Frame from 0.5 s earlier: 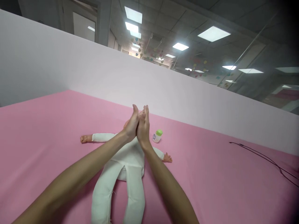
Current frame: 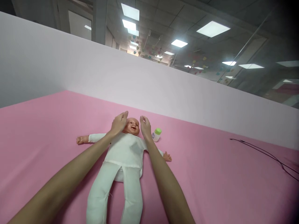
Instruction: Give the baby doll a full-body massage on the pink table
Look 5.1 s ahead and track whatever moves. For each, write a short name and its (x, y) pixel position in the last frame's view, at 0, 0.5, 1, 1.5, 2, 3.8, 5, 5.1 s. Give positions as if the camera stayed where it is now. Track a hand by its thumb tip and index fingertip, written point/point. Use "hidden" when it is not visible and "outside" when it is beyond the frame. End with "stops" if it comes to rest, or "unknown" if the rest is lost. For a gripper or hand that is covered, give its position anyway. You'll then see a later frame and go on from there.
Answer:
baby doll in white outfit: (124, 157) (125, 156) (124, 157) (125, 157) (124, 157) (123, 159) (121, 163) (122, 163)
left hand: (129, 111)/(131, 119) (132, 118)/(131, 125) (131, 119)/(128, 125) (130, 119)/(127, 126) (132, 132)/(132, 124) unknown

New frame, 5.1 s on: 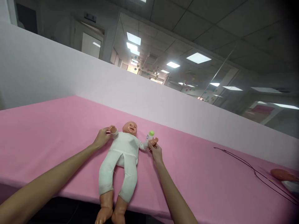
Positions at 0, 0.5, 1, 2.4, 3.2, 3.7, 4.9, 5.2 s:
left hand: (115, 134)/(115, 132) (117, 139)/(120, 138) (112, 135)/(113, 132) (110, 134)/(110, 133) (111, 134)/(112, 134) (112, 140)/(119, 139) (110, 133)/(110, 132) (112, 136)/(114, 134)
right hand: (148, 142)/(149, 142) (137, 147)/(135, 142) (143, 146)/(144, 143) (144, 146)/(144, 144) (143, 147)/(142, 144) (138, 151)/(136, 146) (143, 146)/(142, 145) (140, 148)/(141, 143)

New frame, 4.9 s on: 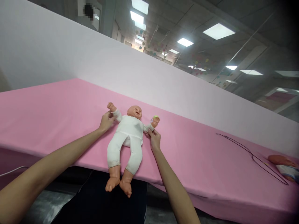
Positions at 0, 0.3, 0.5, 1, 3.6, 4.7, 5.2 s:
left hand: (117, 116)/(116, 115) (118, 118)/(120, 116) (120, 122)/(127, 122) (114, 114)/(108, 107) unknown
right hand: (148, 128)/(147, 128) (146, 130)/(146, 126) (143, 134)/(140, 128) (151, 127)/(151, 128) (144, 123)/(146, 120) (147, 132)/(150, 132) (142, 129)/(143, 130)

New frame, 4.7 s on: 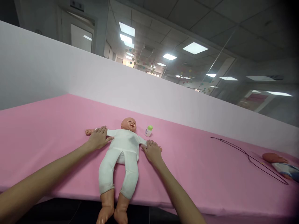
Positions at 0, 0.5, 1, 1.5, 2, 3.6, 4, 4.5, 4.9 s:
left hand: (113, 137)/(107, 129) (121, 137)/(118, 131) (94, 137)/(92, 134) (112, 124)/(109, 125) (118, 123)/(114, 128) (110, 135)/(112, 132) (113, 132)/(114, 132) (116, 127)/(116, 128) (111, 136)/(111, 134)
right hand: (142, 144)/(145, 144) (137, 142)/(137, 142) unknown

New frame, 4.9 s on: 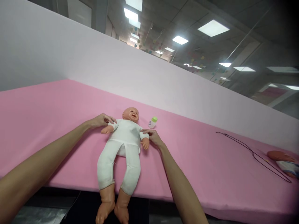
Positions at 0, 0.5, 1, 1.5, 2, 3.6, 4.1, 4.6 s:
left hand: (113, 127)/(113, 125) (118, 117)/(114, 121) (111, 126)/(112, 125) (118, 117)/(116, 120) (110, 127)/(109, 127) (158, 113)/(160, 120) (157, 111)/(163, 119) (146, 116)/(156, 116)
right hand: (143, 136)/(143, 133) (142, 126)/(142, 131) (143, 136)/(142, 133) (142, 127)/(142, 131) (143, 138)/(143, 135) (156, 126)/(156, 116) (146, 122)/(150, 114) (140, 126)/(139, 109)

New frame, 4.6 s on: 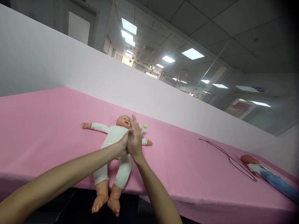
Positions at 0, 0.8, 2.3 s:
left hand: (136, 122)/(145, 122) (126, 121)/(135, 124) (127, 135)/(123, 128)
right hand: (132, 129)/(132, 117) (119, 142)/(122, 126) unknown

